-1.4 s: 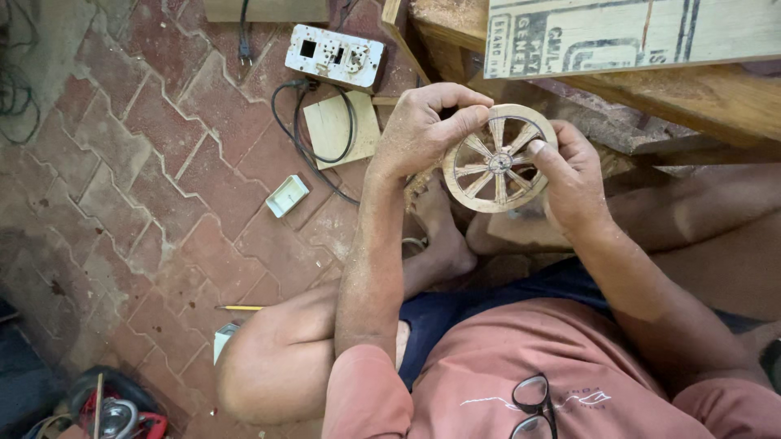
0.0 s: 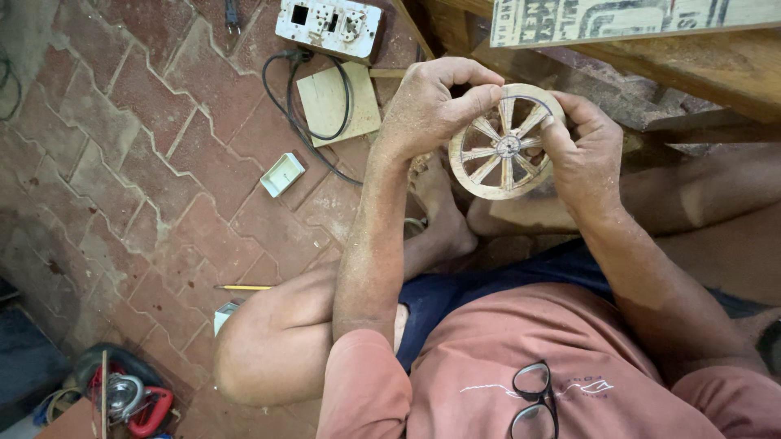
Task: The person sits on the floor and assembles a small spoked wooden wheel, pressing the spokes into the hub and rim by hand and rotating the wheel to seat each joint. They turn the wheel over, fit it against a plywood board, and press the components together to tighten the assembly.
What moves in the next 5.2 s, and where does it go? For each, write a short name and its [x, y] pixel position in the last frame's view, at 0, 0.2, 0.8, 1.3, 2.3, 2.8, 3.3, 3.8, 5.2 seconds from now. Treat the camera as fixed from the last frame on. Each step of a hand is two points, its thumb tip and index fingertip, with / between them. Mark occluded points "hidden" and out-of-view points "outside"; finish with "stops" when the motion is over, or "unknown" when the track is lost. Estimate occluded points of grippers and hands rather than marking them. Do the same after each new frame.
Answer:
small spoked wooden wheel: [506, 144] [507, 144] [502, 142] [504, 138] [563, 91] [546, 110] [523, 131] [524, 131] outside
left hand: [496, 92]/[495, 82] [497, 93]/[499, 83] [499, 88]/[503, 76] [498, 84]/[500, 69] [513, 98]/[513, 60] [522, 121]/[543, 41] [512, 143]/[541, 41] [503, 132]/[519, 30] outside
right hand: [542, 114]/[538, 97] [541, 117]/[540, 99] [542, 132]/[533, 123] [548, 143]/[539, 121] [562, 104]/[621, 38] [540, 118]/[589, 55] [518, 136]/[550, 60] [518, 140]/[533, 68] outside

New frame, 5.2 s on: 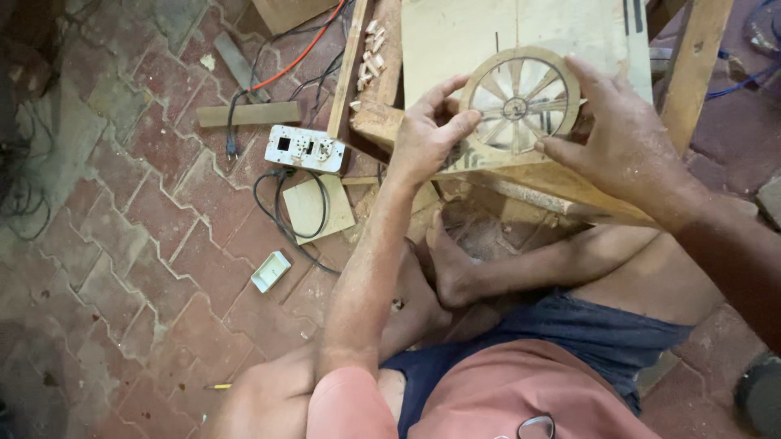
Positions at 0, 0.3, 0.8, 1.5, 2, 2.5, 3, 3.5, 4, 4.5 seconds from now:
small spoked wooden wheel: [517, 105] [523, 96] [511, 102] [510, 103] [504, 111] [504, 111] [504, 111] [504, 111] [479, 101] [499, 114]
black plug with looped power cord: [286, 172] [286, 172] [286, 172] [286, 172] [282, 170] [278, 169] [279, 153] [281, 132] [278, 126] [272, 114]
left hand: [475, 117]/[465, 79] [477, 109]/[467, 69] [470, 111]/[460, 75] [475, 114]/[465, 82] [359, 122]/[362, 122] [260, 172]/[251, 172] [263, 153]/[258, 147] [275, 130]/[270, 122] [275, 120]/[279, 126] [374, 144]/[364, 134]
right hand: [545, 145]/[575, 51] [549, 132]/[573, 35] [539, 137]/[553, 45] [526, 167]/[548, 47] [477, 215]/[472, 112] [361, 273]/[327, 211] [368, 268]/[336, 210] [374, 267]/[342, 205] [460, 181]/[456, 76] [509, 177]/[527, 65]

